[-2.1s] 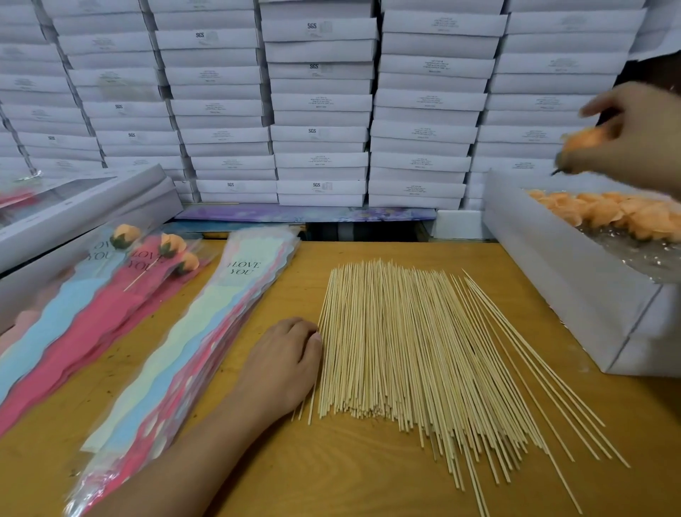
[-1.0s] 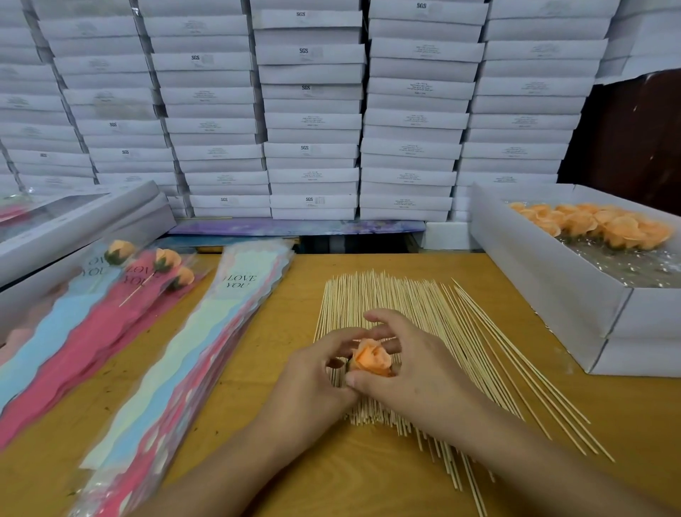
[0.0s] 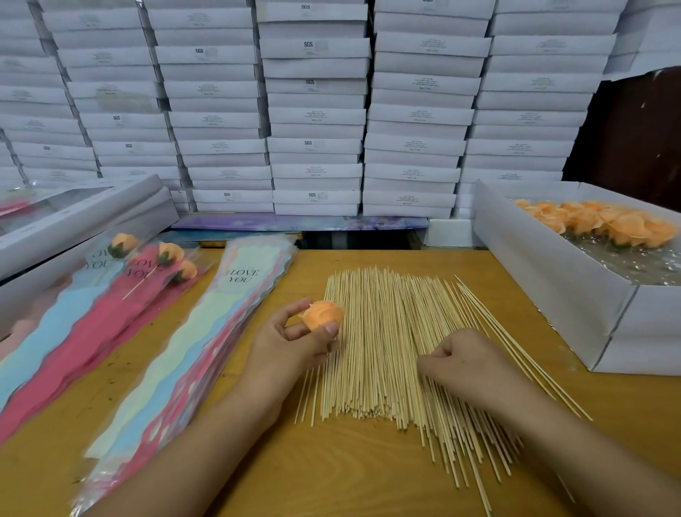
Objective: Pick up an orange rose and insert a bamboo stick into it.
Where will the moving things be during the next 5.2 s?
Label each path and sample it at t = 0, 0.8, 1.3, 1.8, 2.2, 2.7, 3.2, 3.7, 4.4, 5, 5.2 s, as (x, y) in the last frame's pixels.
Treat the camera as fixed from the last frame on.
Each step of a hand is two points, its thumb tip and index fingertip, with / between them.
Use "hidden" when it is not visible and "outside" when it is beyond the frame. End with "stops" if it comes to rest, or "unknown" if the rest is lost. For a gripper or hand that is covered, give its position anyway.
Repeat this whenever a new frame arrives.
orange rose head: (322, 317) (289, 297) (273, 292) (269, 291) (267, 291) (266, 294) (268, 297) (267, 296) (271, 298) (275, 296) (285, 296)
thin bamboo stick: hidden (417, 336) (427, 353) (430, 354) (430, 355) (427, 353) (426, 353) (423, 349) (423, 366) (420, 394) (401, 415)
left hand: (334, 325)/(316, 298) (297, 300)/(286, 290) (282, 295)/(280, 285) (278, 293)/(274, 286) (278, 293)/(272, 286) (274, 295)/(277, 293) (279, 298)/(281, 296) (276, 297)/(277, 295) (280, 298)/(282, 295) (285, 295)/(290, 292) (291, 296)/(299, 292)
right hand: (419, 361)/(443, 378) (431, 360)/(420, 361) (442, 364)/(438, 373) (443, 364)/(439, 371) (442, 365)/(439, 373) (425, 362)/(428, 360) (427, 347)/(427, 374) (416, 349)/(423, 360) (422, 360)/(419, 382) (412, 406)/(410, 418) (412, 443)/(396, 438)

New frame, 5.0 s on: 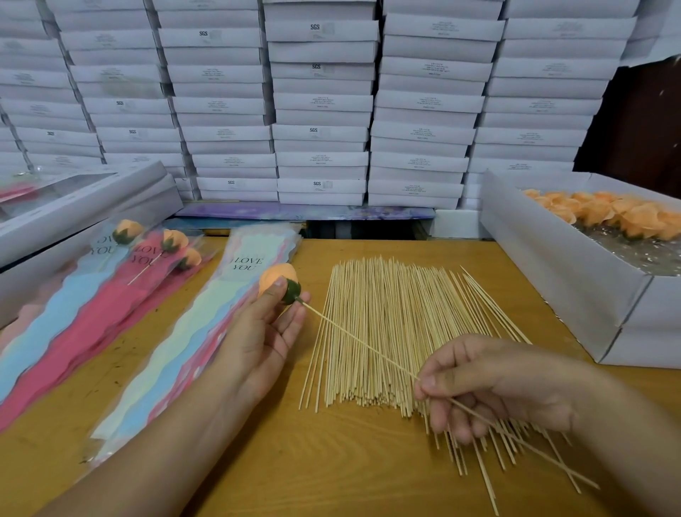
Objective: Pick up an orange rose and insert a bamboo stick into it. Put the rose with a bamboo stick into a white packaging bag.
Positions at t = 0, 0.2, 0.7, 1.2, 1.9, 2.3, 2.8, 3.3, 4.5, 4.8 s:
orange rose head: (280, 284) (290, 283) (345, 219) (404, 191) (401, 194) (398, 204) (407, 209) (425, 193) (429, 184) (403, 189)
thin bamboo stick: (426, 383) (406, 403) (416, 362) (439, 349) (438, 352) (438, 353) (435, 358) (444, 350) (434, 342) (428, 351)
white LOVE YOU packaging bag: (196, 322) (196, 322) (196, 322) (196, 322) (194, 323) (229, 341) (359, 422) (387, 441) (385, 459) (384, 469)
left hand: (290, 282)/(295, 280) (296, 283)/(304, 280) (296, 275)/(302, 274) (231, 271)/(217, 275) (215, 300)/(191, 283) (228, 305)/(226, 289) (363, 377)/(367, 310) (385, 392)/(402, 352) (384, 317)/(390, 327) (378, 299)/(387, 298)
right hand: (417, 394)/(415, 406) (417, 430)/(401, 425) (414, 391)/(397, 378) (430, 353)/(416, 341) (429, 356)/(414, 344) (428, 355)/(414, 345) (423, 347)/(404, 333) (435, 340)/(419, 328) (423, 338)/(412, 325) (415, 347)/(406, 335)

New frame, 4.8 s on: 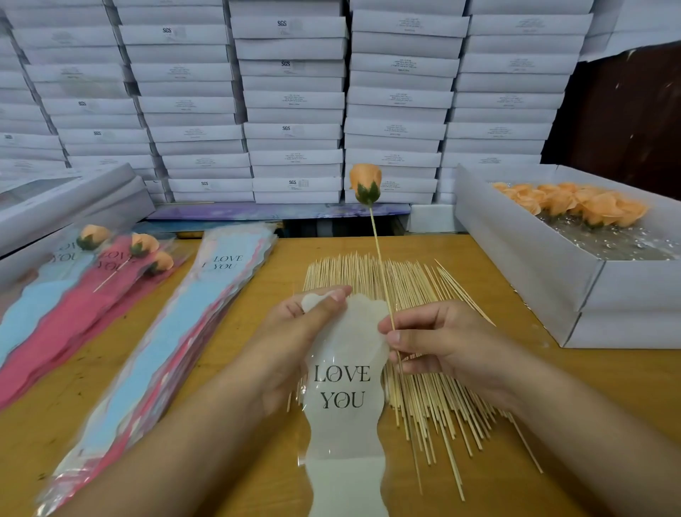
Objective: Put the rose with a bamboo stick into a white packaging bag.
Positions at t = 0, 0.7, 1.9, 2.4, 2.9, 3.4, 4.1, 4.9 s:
orange rose head: (366, 183) (444, 130) (424, 101) (448, 33) (384, 71) (400, 49) (380, 61) (379, 104)
thin bamboo stick: (396, 343) (418, 283) (405, 240) (411, 179) (375, 216) (389, 200) (382, 213) (370, 252)
white LOVE YOU packaging bag: (346, 463) (357, 505) (354, 510) (336, 511) (333, 509) (334, 507) (339, 503) (342, 498)
left hand: (345, 295)/(355, 293) (383, 334)/(392, 346) (358, 330)/(373, 337) (364, 337)/(359, 337) (364, 335)/(357, 335) (360, 332)/(354, 334) (355, 328)/(353, 328) (353, 320)/(352, 324)
right hand: (383, 341)/(374, 328) (407, 287)/(403, 279) (386, 283)/(386, 264) (384, 230)/(385, 211) (359, 268)/(359, 250) (373, 254)/(372, 234) (371, 269)/(369, 250) (354, 300)/(352, 283)

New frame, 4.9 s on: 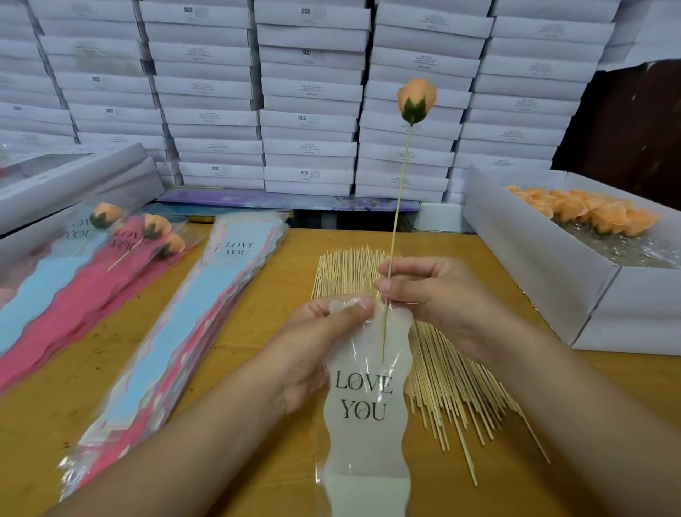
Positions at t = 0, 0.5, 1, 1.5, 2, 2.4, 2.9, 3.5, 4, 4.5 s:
orange rose head: (416, 100) (420, 92) (475, 19) (473, 3) (427, 33) (433, 62) (438, 83) (408, 43) (412, 68) (414, 72)
thin bamboo stick: (394, 245) (390, 241) (427, 178) (427, 160) (409, 196) (410, 216) (406, 233) (394, 216) (394, 225) (394, 230)
white LOVE YOU packaging bag: (366, 476) (361, 480) (359, 486) (364, 486) (367, 480) (373, 473) (365, 466) (366, 458) (364, 459) (356, 455)
left hand: (375, 310)/(373, 314) (381, 342)/(373, 307) (383, 343)/(373, 321) (385, 341)/(371, 316) (377, 329)/(361, 310) (375, 325)/(365, 309) (370, 319)/(355, 306) (372, 319)/(358, 303) (368, 316)/(360, 307) (362, 306)/(356, 299)
right hand: (375, 291)/(374, 275) (369, 289)/(368, 274) (405, 232)/(402, 226) (406, 208)/(403, 204) (395, 245)/(392, 241) (393, 267)/(390, 263) (386, 285)/(383, 280) (378, 288)/(376, 282) (376, 283)/(373, 278) (377, 281)/(375, 273)

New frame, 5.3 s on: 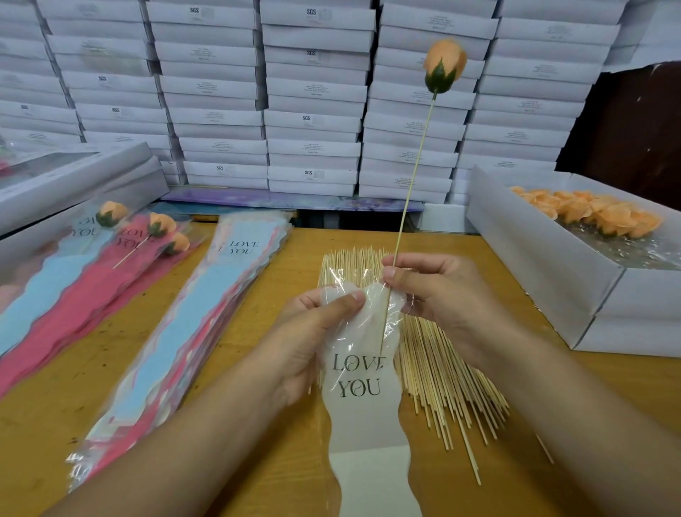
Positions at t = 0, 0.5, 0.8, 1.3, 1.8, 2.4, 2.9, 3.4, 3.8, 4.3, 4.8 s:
orange rose head: (445, 66) (450, 68) (440, 78) (451, 75) (450, 82) (453, 62) (469, 8) (452, 24) (430, 51) (408, 76) (421, 82)
thin bamboo stick: (401, 229) (404, 228) (400, 230) (406, 224) (409, 232) (411, 218) (408, 173) (397, 186) (386, 203) (375, 224) (378, 228)
white LOVE YOU packaging bag: (368, 449) (382, 452) (372, 453) (371, 451) (375, 448) (354, 453) (355, 467) (363, 483) (372, 488) (369, 490) (373, 484)
left hand: (366, 302)/(364, 304) (388, 339)/(374, 313) (387, 345)/(368, 314) (389, 338)/(370, 314) (364, 296)/(363, 306) (375, 314)/(352, 269) (387, 325)/(373, 266) (385, 330)/(370, 285) (383, 318)/(367, 286) (380, 319)/(363, 294) (376, 314)/(366, 276)
right hand: (382, 273)/(380, 263) (383, 268)/(382, 260) (381, 270)/(379, 262) (385, 259)/(380, 265) (390, 261)/(385, 267) (395, 245)/(393, 248) (389, 198)/(388, 202) (379, 212)/(379, 215) (372, 229)/(370, 233) (360, 251)/(360, 256) (358, 264)/(359, 267)

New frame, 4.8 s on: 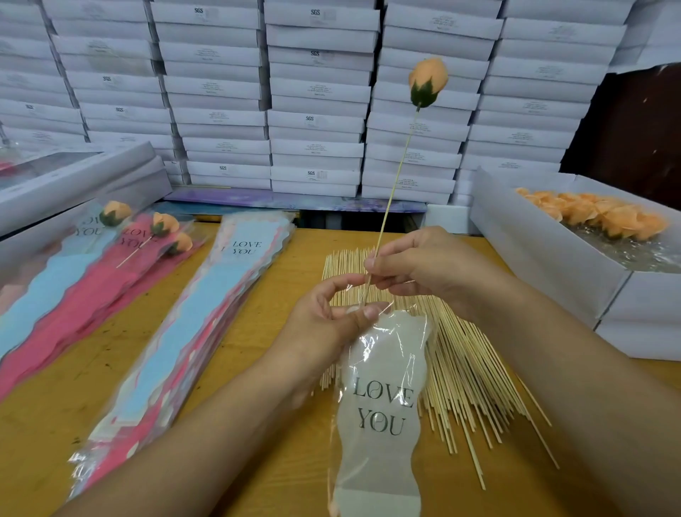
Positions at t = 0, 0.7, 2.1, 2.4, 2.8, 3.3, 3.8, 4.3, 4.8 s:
orange rose head: (427, 82) (417, 98) (422, 84) (400, 78) (414, 83) (456, 55) (457, 58) (431, 82) (410, 84)
thin bamboo stick: (382, 229) (378, 243) (388, 235) (378, 233) (389, 232) (398, 211) (397, 214) (386, 231) (378, 232)
white LOVE YOU packaging bag: (377, 487) (371, 491) (383, 495) (401, 505) (382, 507) (340, 499) (338, 500) (371, 495) (365, 499)
left hand: (380, 316)/(370, 278) (382, 320)/(373, 287) (375, 303)/(370, 285) (376, 320)/(365, 311) (369, 326)/(365, 327) (354, 319)/(359, 327) (353, 321)/(366, 329) (352, 309)/(365, 315) (367, 312)/(373, 320)
right hand: (362, 265)/(363, 269) (356, 291)/(361, 289) (372, 297)/(373, 292) (364, 308)/(363, 303) (374, 280)/(374, 284) (375, 254)/(374, 259) (377, 252)/(374, 258) (368, 268)/(367, 273) (359, 284)/(362, 284)

